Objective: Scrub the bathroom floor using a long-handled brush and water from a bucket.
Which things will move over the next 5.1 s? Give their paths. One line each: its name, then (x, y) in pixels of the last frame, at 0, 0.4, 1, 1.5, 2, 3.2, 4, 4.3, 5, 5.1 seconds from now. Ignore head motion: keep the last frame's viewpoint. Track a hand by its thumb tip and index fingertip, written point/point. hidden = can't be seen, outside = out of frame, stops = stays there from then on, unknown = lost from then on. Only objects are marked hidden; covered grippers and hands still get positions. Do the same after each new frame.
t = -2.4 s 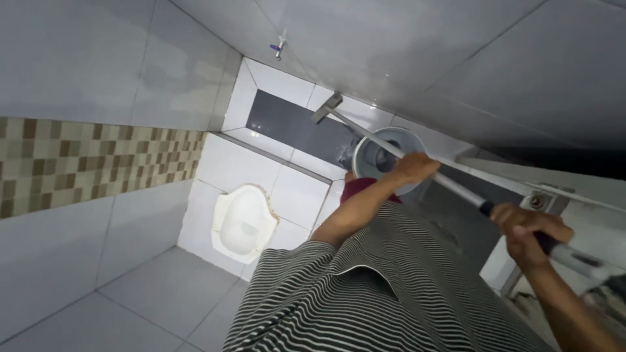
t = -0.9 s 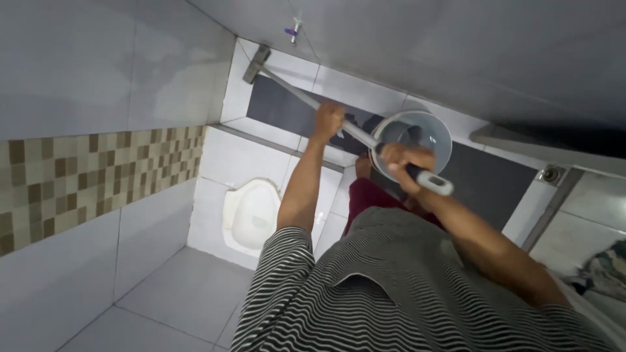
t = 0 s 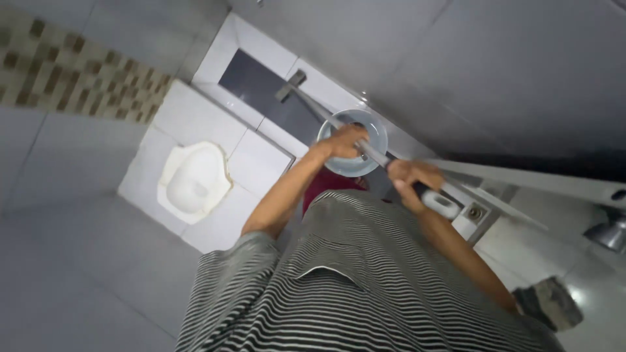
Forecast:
long-handled grey scrub brush: (364, 147) (367, 149) (354, 132) (339, 104) (331, 114) (292, 100) (313, 148) (270, 122) (320, 173) (315, 167)
left hand: (359, 153)/(368, 144) (369, 150)/(366, 143) (365, 144)/(360, 138) (361, 103)/(354, 102) (346, 110)/(338, 113) (318, 95)/(313, 95) (338, 148)/(331, 146) (291, 124)/(288, 120) (340, 176)/(335, 173) (332, 173)/(330, 169)
right hand: (399, 180)/(409, 189) (394, 180)/(407, 187) (396, 152)/(405, 162) (380, 89)/(391, 96) (387, 126)/(389, 133) (313, 116)/(323, 117) (337, 184)/(352, 184) (278, 152)/(292, 157) (349, 228)/(364, 230) (339, 221)/(352, 224)

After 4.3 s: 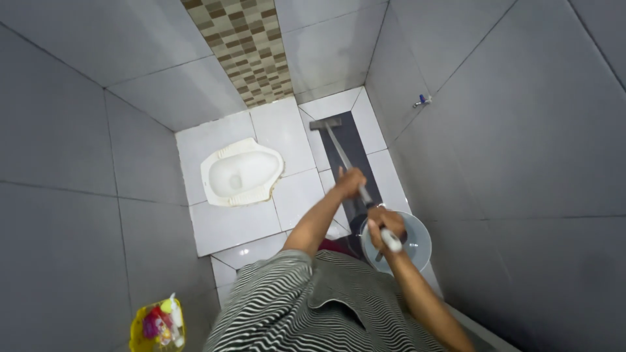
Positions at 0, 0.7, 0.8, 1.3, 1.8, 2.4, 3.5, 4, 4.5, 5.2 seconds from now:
long-handled grey scrub brush: (359, 186) (382, 253) (380, 245) (376, 192) (409, 247) (401, 252) (384, 220) (392, 229) (380, 235) (384, 229)
left hand: (361, 193)/(361, 188) (383, 262)/(380, 256) (375, 253)/(376, 249) (377, 204)/(375, 198) (413, 256)/(410, 251) (400, 248)/(396, 245) (386, 216)/(384, 214) (392, 225)/(387, 225) (381, 226)/(373, 227) (385, 223)/(377, 224)
right hand: (370, 220)/(376, 230) (410, 323)/(421, 332) (405, 312)/(413, 321) (399, 229)/(404, 241) (458, 296)/(463, 306) (439, 300)/(442, 310) (418, 270)/(422, 278) (432, 282)/(433, 293) (410, 288)/(417, 302) (417, 283)/(422, 292)

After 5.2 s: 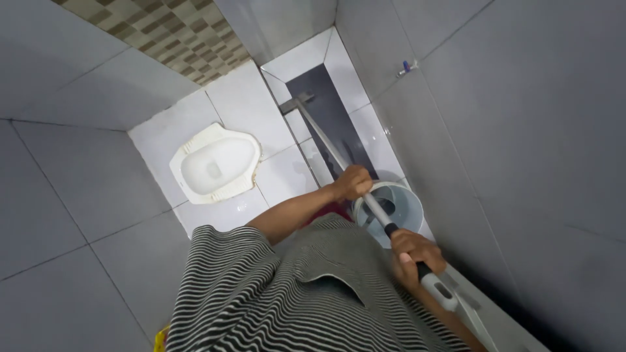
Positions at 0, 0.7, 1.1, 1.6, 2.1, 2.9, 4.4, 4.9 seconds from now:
long-handled grey scrub brush: (366, 196) (342, 153) (398, 230) (413, 224) (463, 260) (366, 126) (367, 273) (365, 254)
left hand: (370, 186)/(362, 188) (352, 147)/(344, 151) (401, 230)/(394, 225) (413, 219)/(405, 214) (461, 249)/(450, 246) (367, 119)/(365, 121) (361, 262)/(353, 259) (364, 245)/(352, 242)
right hand: (402, 249)/(409, 257) (379, 194)/(384, 203) (438, 295)/(437, 299) (446, 285)/(446, 292) outside (396, 171)/(399, 184) outside (355, 328)/(358, 344)

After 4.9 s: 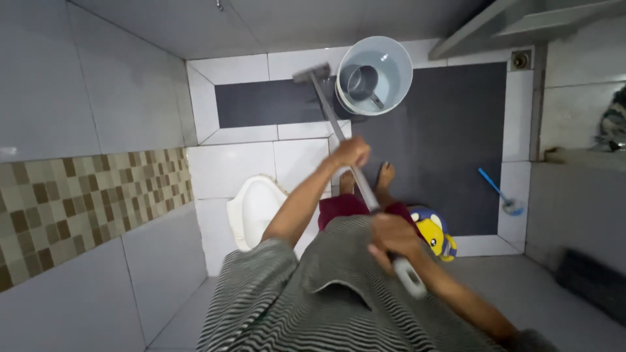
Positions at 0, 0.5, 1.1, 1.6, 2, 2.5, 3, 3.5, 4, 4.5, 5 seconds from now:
long-handled grey scrub brush: (356, 171) (371, 160) (378, 177) (365, 172) (428, 179) (414, 160) (420, 148) (364, 140) (412, 135) (356, 129) (299, 133)
left hand: (368, 157)/(359, 164) (380, 148)/(373, 150) (389, 160)/(382, 166) (375, 152)/(370, 164) (417, 154)/(415, 163) (396, 133)/(400, 145) (404, 128)/(401, 133) (358, 120)/(358, 131) (391, 114)/(396, 125) (343, 108)/(350, 120) (289, 112)/(299, 124)
right hand: (368, 247)/(382, 255) (386, 227)/(400, 238) (405, 254)/(418, 263) (393, 249)/(408, 256) (504, 238)/(504, 241) (483, 196)/(484, 201) (489, 178)/(501, 187) (406, 171)/(421, 177) (477, 155)/(494, 161) (396, 148)/(410, 153) (319, 144)/(334, 147)

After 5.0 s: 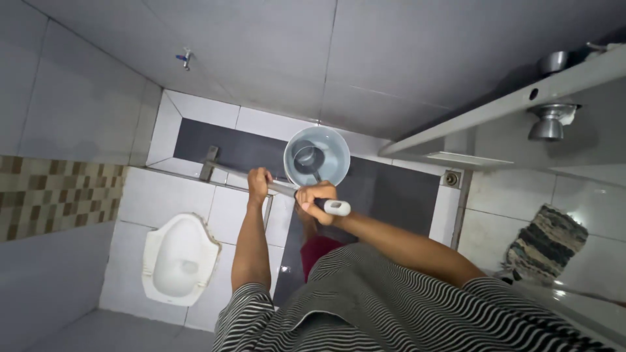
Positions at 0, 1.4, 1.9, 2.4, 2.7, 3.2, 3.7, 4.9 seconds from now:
long-handled grey scrub brush: (276, 187) (234, 185) (312, 188) (357, 216) (358, 223) (362, 217) (351, 220) (277, 247)
left hand: (264, 165)/(272, 178) (224, 164)/(233, 175) (300, 165)/(306, 176) (337, 190)/(341, 202) (328, 194)/(338, 206) (337, 195)/(345, 203) (328, 198)/(338, 209) (287, 227)/(291, 228)
right hand: (303, 202)/(315, 207) (252, 205)/(265, 207) (354, 214)/(364, 220) (400, 253)/(415, 257) (396, 260)/(414, 260) (408, 235)/(423, 233) (386, 236)/(402, 234) (289, 259)/(269, 229)

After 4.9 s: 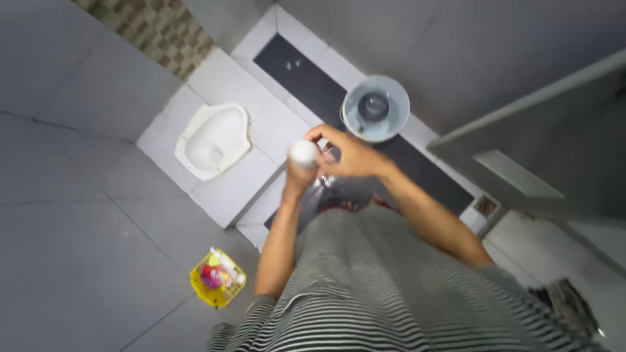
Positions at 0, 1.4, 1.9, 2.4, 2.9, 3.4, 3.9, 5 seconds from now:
long-handled grey scrub brush: (304, 162) hidden hidden (195, 151) (148, 116) (145, 116) (154, 126) (167, 122)
grey plastic water dipper: (373, 107) (370, 144) (362, 139) (362, 130) (320, 113) (271, 98) (291, 144) (328, 100)
right hand: (313, 174)/(310, 138) (356, 155)/(357, 155) (361, 154)/(364, 154) (365, 145)/(366, 147) (331, 125)/(330, 129) (278, 109)/(280, 111) (297, 143)/(303, 147) (338, 115)/(332, 115)

